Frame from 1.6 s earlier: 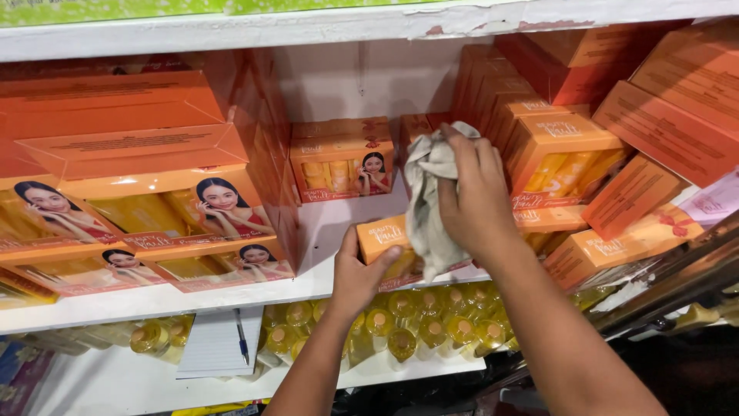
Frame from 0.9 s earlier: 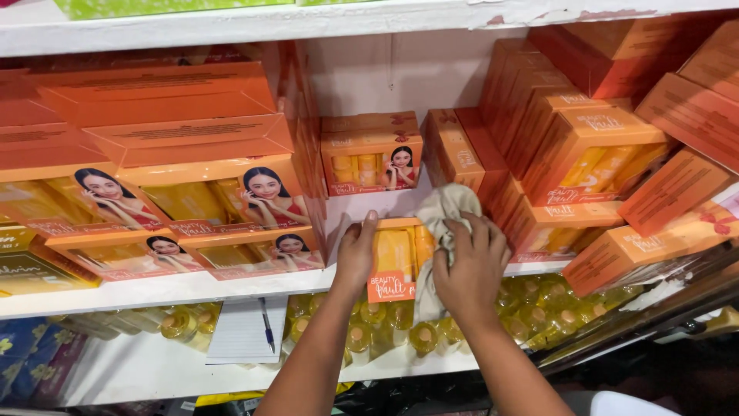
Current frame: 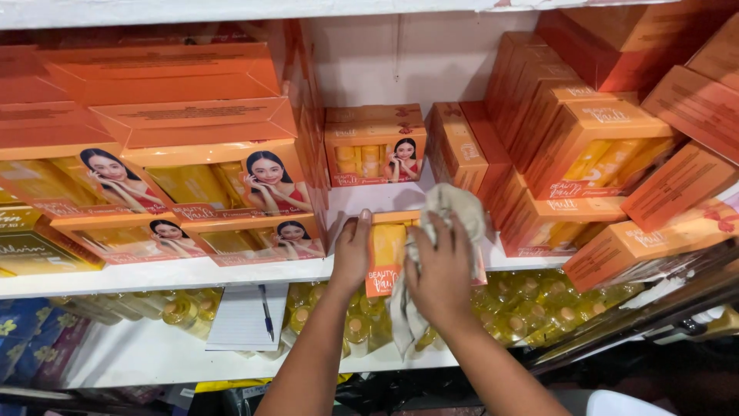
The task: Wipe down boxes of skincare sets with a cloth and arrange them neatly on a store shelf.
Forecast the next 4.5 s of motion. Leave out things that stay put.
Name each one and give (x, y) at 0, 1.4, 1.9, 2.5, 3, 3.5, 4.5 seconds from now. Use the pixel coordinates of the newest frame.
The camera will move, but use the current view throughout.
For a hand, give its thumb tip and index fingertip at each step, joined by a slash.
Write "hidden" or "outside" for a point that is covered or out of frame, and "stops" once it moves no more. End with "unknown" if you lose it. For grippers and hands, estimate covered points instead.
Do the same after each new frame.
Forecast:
light grey cleaning cloth: (439, 248) (425, 244) (400, 260) (419, 252) (425, 241) (431, 276) (427, 244)
orange skincare set box: (416, 252) (431, 236) (426, 240) (414, 236) (397, 228) (437, 228) (423, 247)
left hand: (364, 213)/(369, 222) (364, 204)/(371, 202) (352, 207)/(365, 205) (358, 200)/(370, 205) (354, 182)/(368, 193) (381, 214)/(375, 210) (372, 219)/(376, 217)
right hand: (409, 255)/(416, 227) (374, 268)/(382, 235) (360, 260)/(366, 202) (388, 242)/(404, 202) (377, 277)/(380, 220) (492, 239)/(490, 228) (413, 257)/(426, 215)

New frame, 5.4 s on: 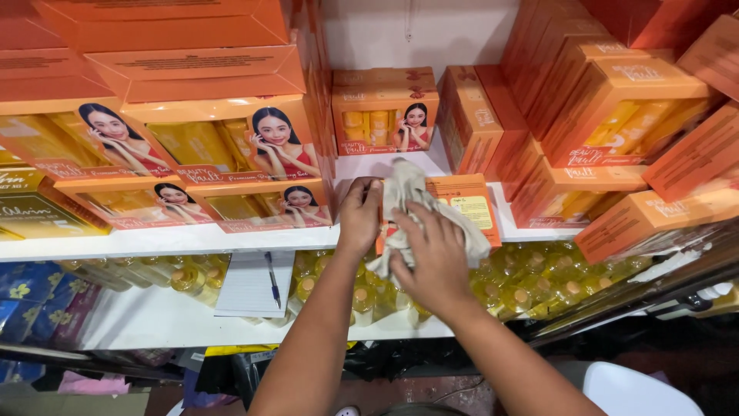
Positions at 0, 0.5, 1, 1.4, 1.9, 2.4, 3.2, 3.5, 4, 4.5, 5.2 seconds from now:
light grey cleaning cloth: (421, 217) (505, 194) (487, 199) (510, 222) stops
orange skincare set box: (439, 214) (439, 211) (416, 190) (420, 170) (396, 175) (391, 159) (388, 145) stops
left hand: (377, 182)/(379, 184) (380, 171)/(385, 174) (398, 153)/(382, 143) (462, 183)/(441, 163) (396, 189)/(374, 143) (387, 202)/(362, 150) (380, 204)/(367, 166) (378, 203)/(365, 169) (391, 203)/(366, 155) (485, 196)/(481, 136) (480, 182)/(491, 134)
right hand: (395, 253)/(398, 212) (500, 211)/(551, 186) (474, 229)/(495, 182) (403, 242)/(425, 193) (434, 214)/(453, 168) (426, 189)/(456, 151) (409, 199)/(434, 160) (402, 200)/(438, 157) (422, 203)/(444, 160) (502, 202)/(513, 148) (499, 191)/(499, 142)

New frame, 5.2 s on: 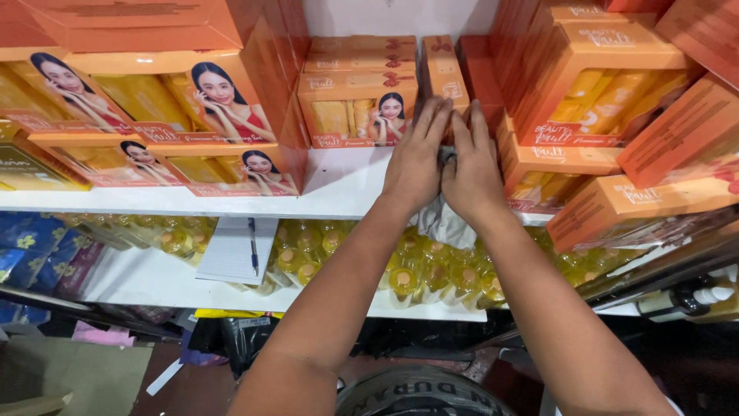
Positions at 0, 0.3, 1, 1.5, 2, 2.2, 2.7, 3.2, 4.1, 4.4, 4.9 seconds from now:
light grey cleaning cloth: (445, 214) (445, 214) (423, 261) (419, 271) (410, 273) (406, 269) (358, 206) (402, 170) (361, 160) (370, 162) (342, 150)
orange skincare set box: (443, 83) (437, 84) (426, 114) (414, 126) (415, 131) (415, 132) (395, 141) (402, 136) (412, 190) (413, 180) (418, 175)
left hand: (437, 152)/(448, 99) (437, 153)/(439, 100) (429, 166)/(401, 144) (396, 177)/(373, 147) (387, 181)/(362, 149) (385, 182)/(362, 153) (358, 180)/(314, 151) (385, 177)/(387, 140) (345, 147)/(356, 145) (341, 149)/(356, 150) (343, 153)/(352, 149)
right hand: (456, 163)/(457, 108) (452, 160)/(453, 110) (444, 227)/(430, 196) (446, 227)/(437, 210) (442, 230)/(440, 229) (437, 227)/(440, 226) (457, 116)/(480, 121) (446, 184)/(503, 88) (390, 181)/(420, 124) (373, 193)/(379, 145) (356, 180)/(349, 137)

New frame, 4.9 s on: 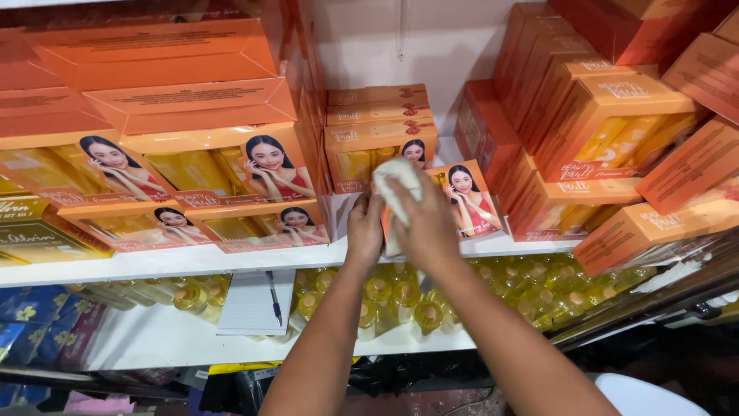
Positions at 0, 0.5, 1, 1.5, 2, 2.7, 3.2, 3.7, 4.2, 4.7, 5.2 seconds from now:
light grey cleaning cloth: (397, 194) (391, 224) (473, 226) (483, 179) (443, 180) (507, 191) (464, 236) (477, 223) (500, 163) (476, 208) (445, 187)
orange skincare set box: (439, 206) (438, 206) (422, 210) (422, 208) (441, 202) (439, 196) (423, 195) (404, 188) (425, 213) (418, 208) (410, 206)
left hand: (377, 193)/(381, 188) (379, 190)/(386, 188) (382, 193)/(363, 180) (361, 172)/(364, 202) (388, 171)/(394, 183) (466, 196)/(438, 155) (392, 186)/(382, 171) (367, 189)/(361, 178) (393, 222)/(386, 200) (364, 196)/(377, 195) (357, 195)/(373, 205)
right hand: (397, 218)/(389, 179) (389, 256)/(383, 218) (469, 214)/(481, 187) (472, 183)/(485, 150) (431, 206)/(434, 170) (516, 178)/(524, 150) (486, 198)/(487, 181) (469, 207)/(487, 181) (490, 163)/(510, 126) (466, 202)/(493, 183) (429, 213)/(445, 170)

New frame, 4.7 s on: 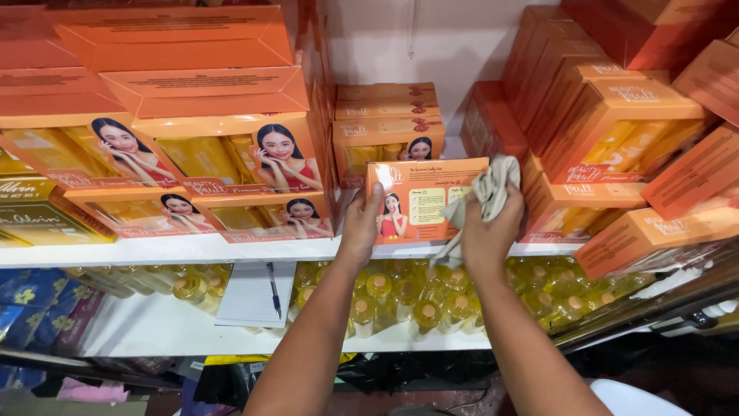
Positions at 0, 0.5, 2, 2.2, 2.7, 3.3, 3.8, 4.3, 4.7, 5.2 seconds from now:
light grey cleaning cloth: (485, 202) (454, 181) (507, 242) stops
orange skincare set box: (427, 201) (419, 200) (475, 193) (478, 196) (454, 245) (413, 182) (386, 171) (392, 169) stops
left hand: (375, 187)/(387, 187) (368, 186)/(382, 198) (486, 268)/(472, 216) (449, 220)/(426, 186) (443, 202)/(418, 158) (374, 167)/(336, 153) (380, 200)/(375, 156) (379, 204)/(378, 162) (384, 208)/(386, 161) (392, 208)/(388, 162)
right hand: (475, 197)/(501, 179) (438, 206)/(455, 164) (509, 188)/(485, 175) (523, 207)/(514, 164) (479, 260)/(451, 218) (450, 200)/(460, 172) (426, 189)/(435, 168) (411, 204)/(443, 187) (413, 201)/(442, 188) (436, 201)/(466, 158)

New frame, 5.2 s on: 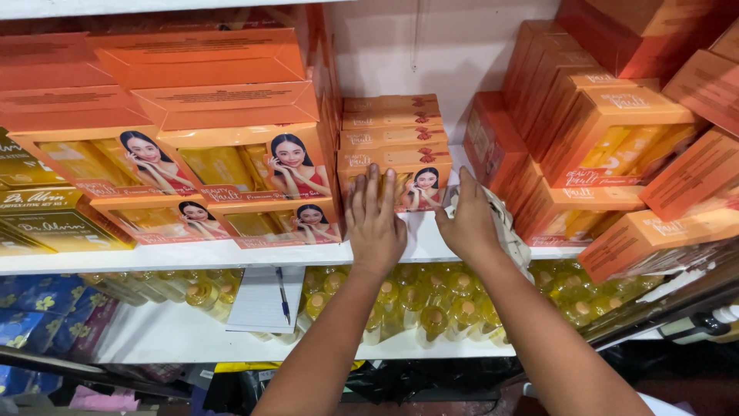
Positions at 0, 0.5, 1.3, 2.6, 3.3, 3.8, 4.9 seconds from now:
light grey cleaning cloth: (508, 233) (508, 233) (508, 233) (508, 233) (508, 233) (508, 233) (496, 260)
orange skincare set box: (395, 178) (410, 174) stops
orange skincare set box: (649, 16) (649, 16) (649, 16) (653, 12) (572, 47) (490, 100) (423, 225)
left hand: (394, 217)/(388, 172) (533, 188)/(521, 116) (652, 85)/(645, 13) (652, 16)/outside (535, 96)/(528, 65) (423, 148)/(416, 107) (380, 194)/(381, 196)
right hand: (437, 210)/(466, 168) (547, 183)/(608, 126) (678, 74)/(731, 15) (640, 76)/(686, 29) (690, 57)/(719, 34) (552, 128)/(545, 88) (498, 225)/(501, 194)

